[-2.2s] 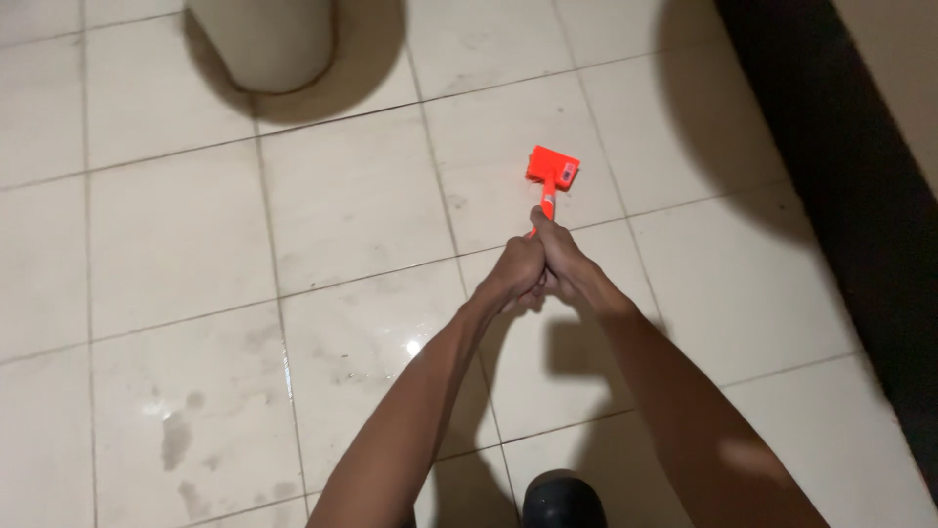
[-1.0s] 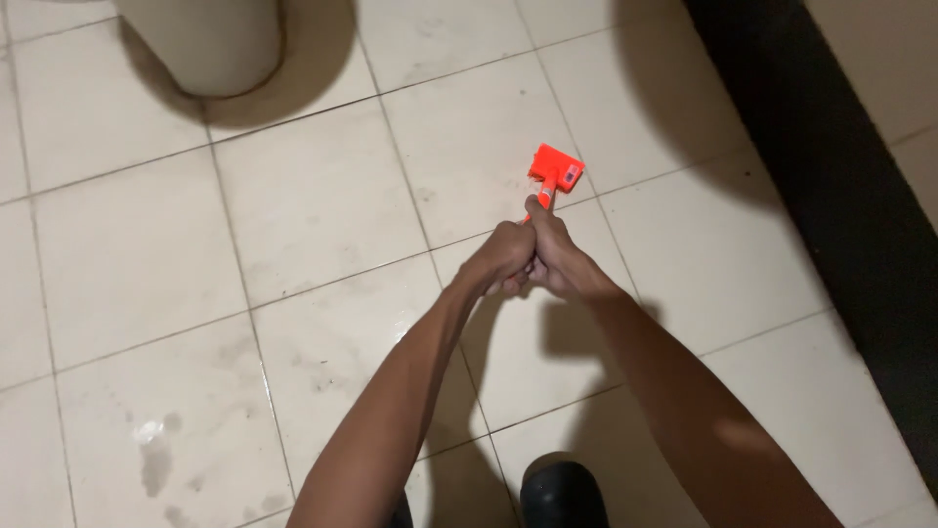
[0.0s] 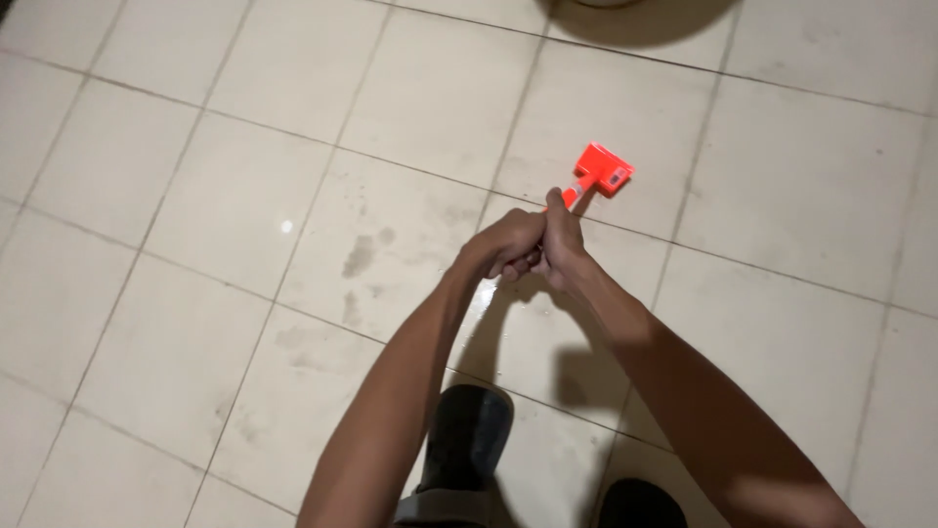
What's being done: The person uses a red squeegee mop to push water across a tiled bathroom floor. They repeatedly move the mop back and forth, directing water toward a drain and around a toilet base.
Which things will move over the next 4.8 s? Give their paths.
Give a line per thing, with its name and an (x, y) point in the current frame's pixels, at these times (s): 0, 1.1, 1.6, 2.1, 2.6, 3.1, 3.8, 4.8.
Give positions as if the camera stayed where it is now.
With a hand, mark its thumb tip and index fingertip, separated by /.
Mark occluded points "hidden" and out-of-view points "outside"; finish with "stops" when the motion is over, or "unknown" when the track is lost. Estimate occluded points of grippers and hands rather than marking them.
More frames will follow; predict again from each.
red squeegee mop: (582, 186) (732, 219) (472, 194) (440, 244) (371, 234) (374, 201) (508, 221) (366, 293)
left hand: (551, 225)/(539, 260) (694, 234)/(676, 270) (468, 250)/(486, 265) (476, 279)/(495, 288) (391, 267)/(415, 270) (397, 247)/(418, 246) (543, 268)/(572, 287) (399, 330)/(432, 334)
right hand: (558, 191)/(529, 221) (708, 215)/(653, 236) (464, 216)/(462, 258) (447, 265)/(468, 297) (385, 242)/(400, 286) (384, 216)/(399, 259) (535, 245)/(540, 292) (400, 316)/(416, 346)

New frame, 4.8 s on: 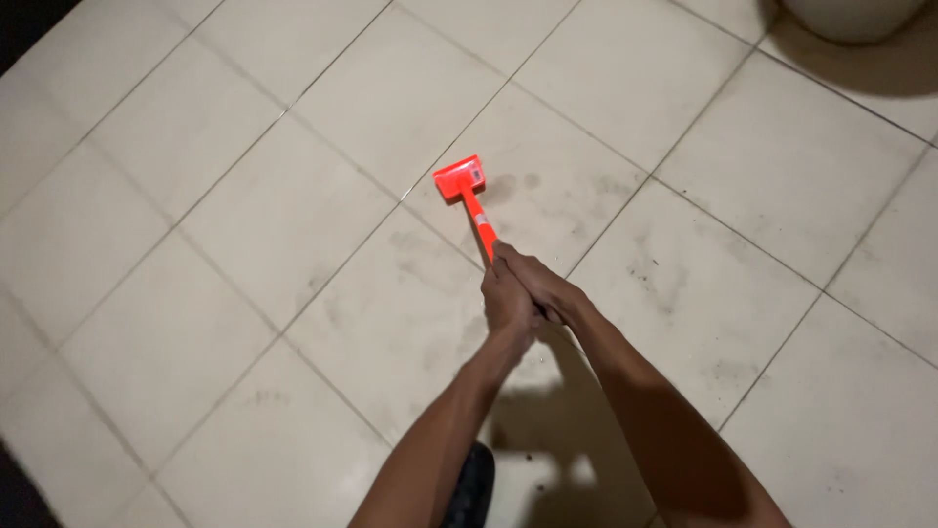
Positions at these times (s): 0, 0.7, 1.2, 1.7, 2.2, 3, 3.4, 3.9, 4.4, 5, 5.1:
red squeegee mop: (475, 210) (599, 225) (426, 246) (590, 250) (483, 299) (557, 263) (417, 274) (344, 340) (431, 272) (237, 458) (215, 507)
left hand: (494, 257)/(522, 274) (604, 267)/(625, 295) (445, 290)/(475, 306) (601, 290)/(626, 318) (495, 341)/(526, 363) (567, 302)/(594, 326) (449, 325)/(482, 329) (374, 372)/(411, 377) (455, 301)/(494, 309) (276, 479)/(319, 464) (263, 526)/(306, 502)
right hand: (499, 244)/(499, 282) (612, 253)/(599, 295) (445, 276)/(445, 319) (610, 278)/(596, 316) (499, 325)/(493, 364) (574, 289)/(568, 327) (453, 301)/(455, 340) (370, 357)/(388, 390) (458, 286)/(469, 321) (273, 465)/(303, 491) (252, 511)/outside

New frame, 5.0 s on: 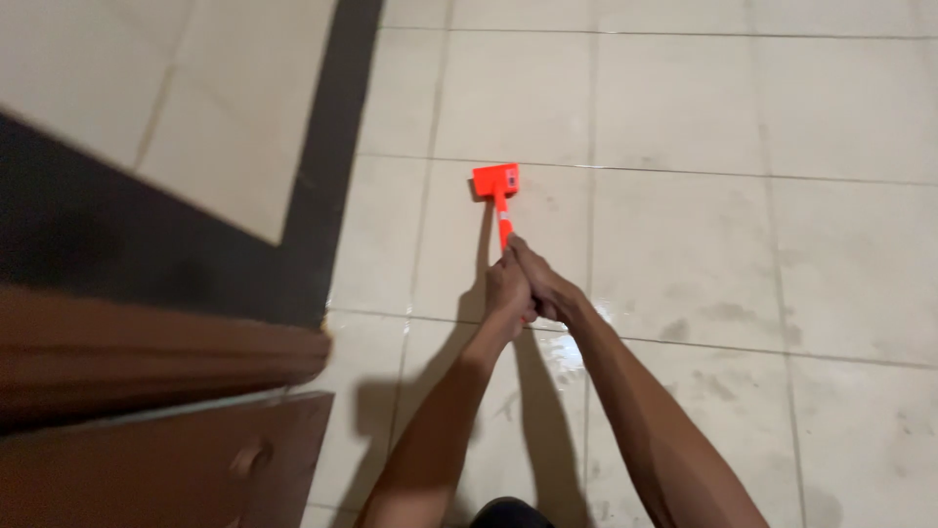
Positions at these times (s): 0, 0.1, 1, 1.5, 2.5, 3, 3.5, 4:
red squeegee mop: (501, 207) (462, 218) (728, 251) (578, 231) (748, 276) (733, 272) (491, 238) (514, 205)
left hand: (508, 245)/(531, 269) (472, 260)/(499, 280) (718, 289)/(727, 327) (578, 273)/(598, 302) (745, 314)/(746, 351) (722, 310)/(735, 348) (499, 275)/(523, 304) (520, 238)/(538, 268)
right hand: (515, 236)/(501, 272) (478, 245)/(467, 282) (731, 283)/(698, 314) (592, 261)/(573, 295) (754, 307)/(724, 343) (741, 302)/(703, 335) (506, 262)/(500, 305) (528, 228)/(518, 268)

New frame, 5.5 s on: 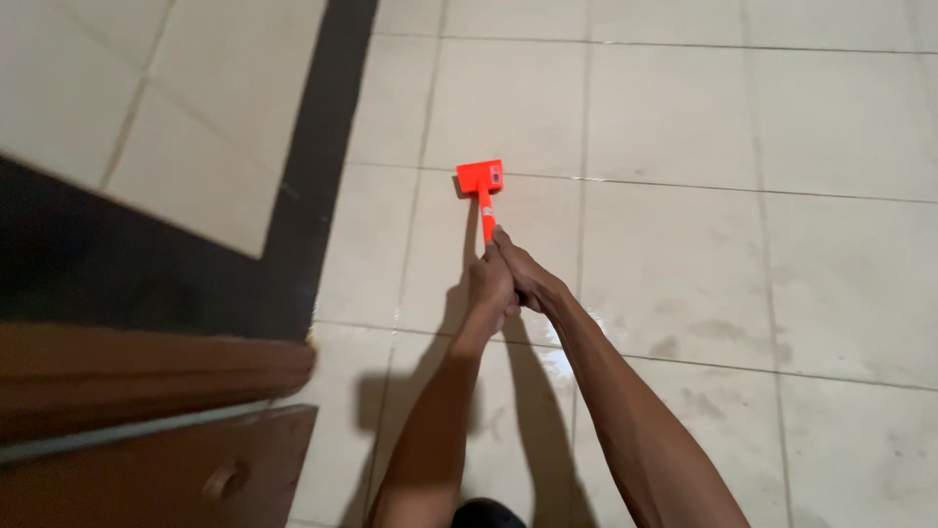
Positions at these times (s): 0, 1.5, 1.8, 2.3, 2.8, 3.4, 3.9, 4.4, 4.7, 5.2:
red squeegee mop: (485, 204) (690, 253) (529, 252) (540, 276) (749, 319) (504, 279) (543, 292) (714, 333) (581, 299) (405, 325)
left hand: (489, 240)/(511, 265) (682, 297)/(699, 329) (541, 293)/(567, 322) (554, 312)/(579, 349) (749, 354)/(744, 399) (513, 319)/(536, 354) (555, 330)/(571, 371) (691, 355)/(679, 395) (565, 332)/(575, 364) (414, 360)/(443, 399)
right hand: (501, 228)/(485, 268) (700, 286)/(665, 318) (548, 278)/(538, 318) (559, 303)/(551, 347) (755, 348)/(708, 376) (523, 305)/(514, 348) (563, 323)/(547, 365) (702, 352)/(649, 371) (580, 319)/(540, 350) (431, 346)/(420, 390)

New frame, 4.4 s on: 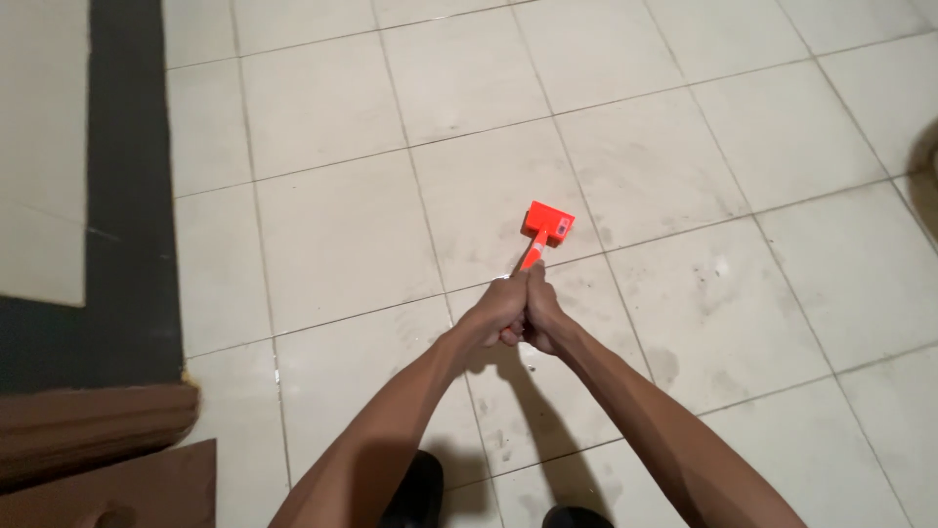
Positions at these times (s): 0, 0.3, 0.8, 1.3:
red squeegee mop: (539, 241) (424, 251) (269, 334) (446, 273)
left hand: (526, 265)/(527, 301) (417, 284)/(435, 309) (285, 361)/(328, 386) (457, 311)/(481, 346)
right hand: (539, 261)/(507, 294) (433, 271)/(410, 311) (305, 344)/(312, 391) (470, 300)/(465, 353)

